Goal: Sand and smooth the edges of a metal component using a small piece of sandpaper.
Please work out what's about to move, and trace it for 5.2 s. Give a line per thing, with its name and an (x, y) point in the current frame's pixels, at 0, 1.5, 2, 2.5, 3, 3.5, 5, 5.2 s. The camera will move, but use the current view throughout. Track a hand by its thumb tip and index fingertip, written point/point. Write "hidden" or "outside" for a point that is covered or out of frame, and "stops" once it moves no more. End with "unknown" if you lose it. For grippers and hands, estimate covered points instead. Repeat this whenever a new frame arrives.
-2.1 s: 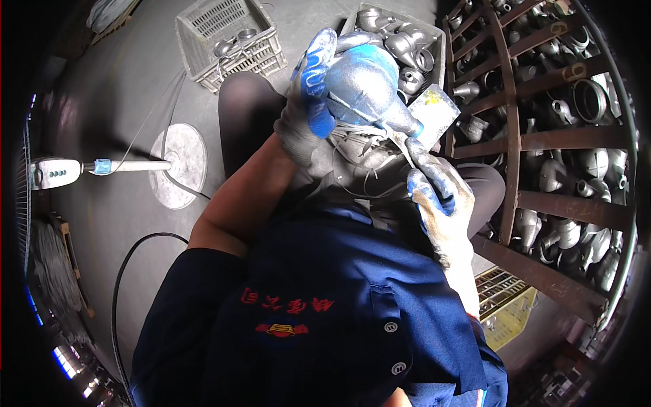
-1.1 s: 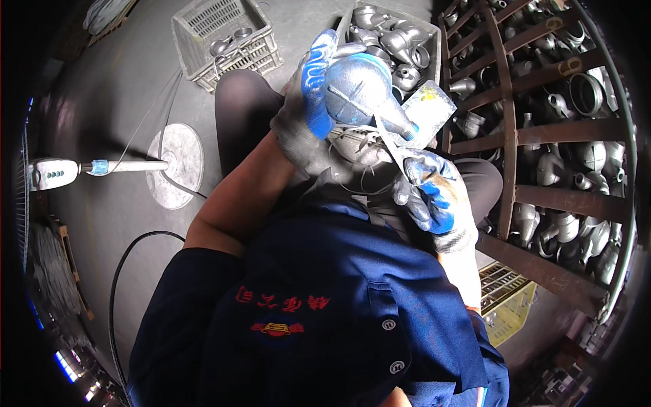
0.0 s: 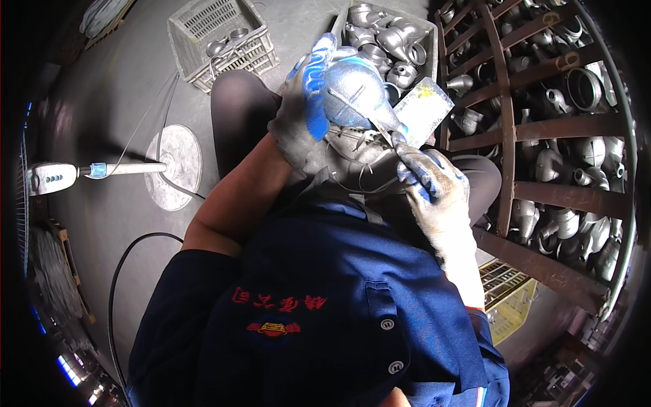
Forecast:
blue-tinted metal valve housing: (357, 94) (362, 100) (363, 104) (363, 107) (367, 108) (370, 112) hidden hidden
thin flat metal scraping tool: (387, 136) (397, 143) (400, 142) (391, 138) (455, 128) (420, 130) hidden (627, 138)
left hand: (321, 48)/(355, 54) (334, 56)/(365, 63) (332, 53)/(372, 67) (333, 56)/(372, 72) (347, 64)/(371, 64) (368, 96)/(384, 81) (315, 86)/(334, 84) (310, 78)/(329, 78)
right hand: (404, 180)/(402, 151) (421, 173)/(415, 154) (421, 168)/(417, 148) (415, 172)/(410, 152) (430, 151)/(435, 128) (395, 148)/(392, 145) unknown

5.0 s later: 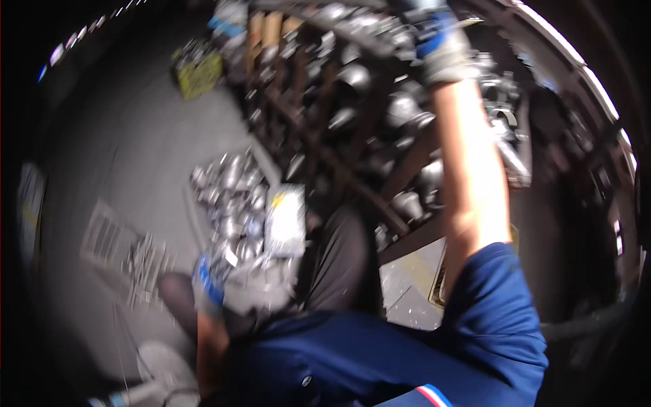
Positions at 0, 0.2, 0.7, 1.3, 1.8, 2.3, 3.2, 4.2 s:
blue-tinted metal valve housing: (254, 227) (254, 227) (254, 227) (256, 228) (229, 212) (243, 245) (233, 246) (213, 246)
thin flat metal scraping tool: (468, 22) (400, 74) (290, 177) (297, 166) (280, 171) (252, 197) (276, 173) (267, 229)
left hand: (206, 262)/(216, 250) (199, 259)/(210, 249) (243, 222)/(238, 216) (246, 231)/(245, 221) (215, 212)/(216, 211) (229, 246)/(223, 232) (209, 231)/(230, 215) (179, 253)/(216, 223)
right hand: outside outside (290, 189)/(279, 188) (295, 179)/(284, 180) (280, 186)/(271, 188) (240, 215)/(232, 204) (265, 192)/(256, 192) (260, 259)/(250, 250)

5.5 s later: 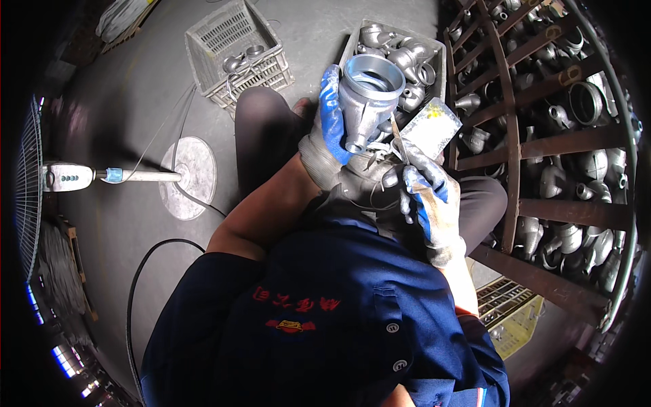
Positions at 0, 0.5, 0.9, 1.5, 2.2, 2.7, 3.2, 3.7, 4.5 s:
blue-tinted metal valve housing: (368, 96) (389, 86) (385, 104) (370, 95) (374, 97) (377, 97) (373, 96) stops
thin flat metal scraping tool: (399, 139) (441, 124) (459, 114) (410, 146) (404, 142) (404, 139) (407, 138) (404, 139) (412, 140)
left hand: (340, 73)/(381, 77) (343, 64)/(391, 67) (333, 70)/(383, 76) (330, 65)/(378, 67) (346, 79)/(376, 70) (352, 84)/(384, 76) (361, 90)/(369, 69) (356, 97)/(363, 70) (314, 78)/(352, 56)
right hand: (410, 172)/(403, 149) (417, 146)/(423, 128) (434, 140)/(451, 110) (410, 180)/(421, 149) (402, 172)/(416, 143) (401, 170)/(413, 143) (409, 176)/(419, 150) (410, 178)/(420, 150) (428, 185)/(429, 151)

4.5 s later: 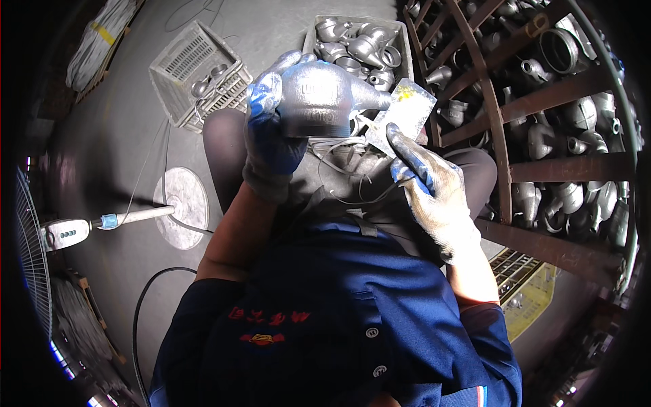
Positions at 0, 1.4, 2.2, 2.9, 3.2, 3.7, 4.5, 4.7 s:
thin flat metal scraping tool: (375, 130) (375, 138) (374, 140) (375, 143) (388, 132) (375, 137) (373, 143) (370, 148)
left hand: (256, 94)/(296, 59) (335, 131)/(331, 108) (333, 127)/(332, 111) (329, 126)/(331, 104) (289, 98)/(302, 74) (255, 101)/(301, 64) (334, 132)/(331, 110) (340, 134)/(334, 112)
right hand: (402, 173)/(396, 138) (387, 171)/(386, 138) (389, 176)/(384, 145) (394, 177)/(382, 155) (405, 173)/(405, 141) (401, 182)/(397, 150) (395, 173)/(382, 150) (389, 176)/(376, 154)

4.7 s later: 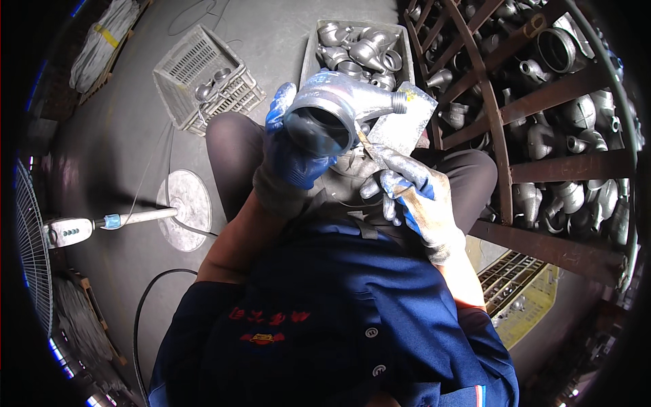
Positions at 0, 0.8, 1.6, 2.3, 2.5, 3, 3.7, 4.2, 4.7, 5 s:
blue-tinted metal valve housing: (329, 111) (331, 110) (338, 112) (339, 113) (340, 114) (343, 117) (357, 96) (348, 91) (376, 11) hidden
thin flat metal scraping tool: (370, 150) (433, 127) (438, 148) (410, 138) (428, 141) (452, 142) (430, 113) (423, 98) outside hidden
left hand: (341, 136)/(335, 114) (347, 131)/(337, 98) (342, 136)/(328, 101) (301, 110)/(314, 86) (305, 112)/(315, 87) (351, 137)/(349, 110) (313, 70)/(349, 72) (308, 73)/(340, 69) (314, 46)/(351, 44) (309, 70)/(329, 74)
right hand: (388, 177)/(376, 155) (413, 166)/(414, 128) (396, 160)/(393, 124) (401, 152)/(404, 112) (408, 150)/(413, 112) (423, 147)/(431, 114) (402, 131)/(400, 133) (397, 112)/(388, 111) (425, 5)/(424, 11) unknown

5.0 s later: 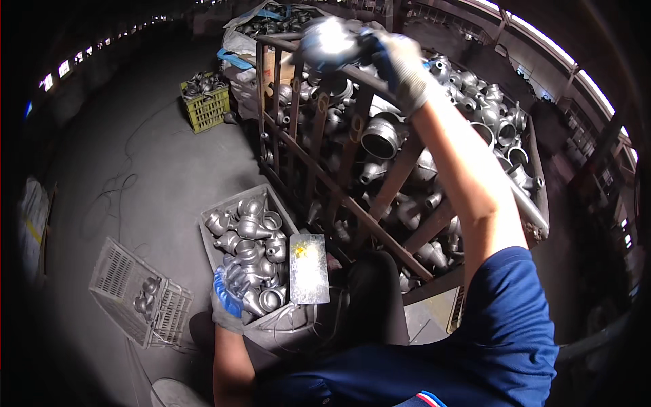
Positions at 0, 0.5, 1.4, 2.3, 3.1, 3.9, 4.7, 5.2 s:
blue-tinted metal valve housing: (330, 46) (467, 41) hidden hidden hidden hidden hidden hidden
gray metal valve housing: hidden (250, 300) (250, 300) (244, 297) (240, 297) (252, 320) (277, 325) (265, 343)
thin flat metal scraping tool: (296, 55) (299, 131) (307, 236) (306, 233) (273, 273) (295, 295) (307, 275) (283, 285)
left hand: (218, 270)/(234, 264) (219, 257)/(229, 252) (229, 265)/(226, 265) (244, 286)/(235, 280) (202, 298)/(203, 285) (233, 303)/(250, 281) (253, 333)/(243, 310) (250, 347)/(272, 328)
right hand: (360, 45)/(359, 43) (455, 41)/(460, 45) (312, 250)/(302, 251) (310, 248)/(299, 250) (285, 282)/(282, 291) (278, 326)/(280, 302) (298, 307)/(296, 287) (312, 309)/(299, 279)

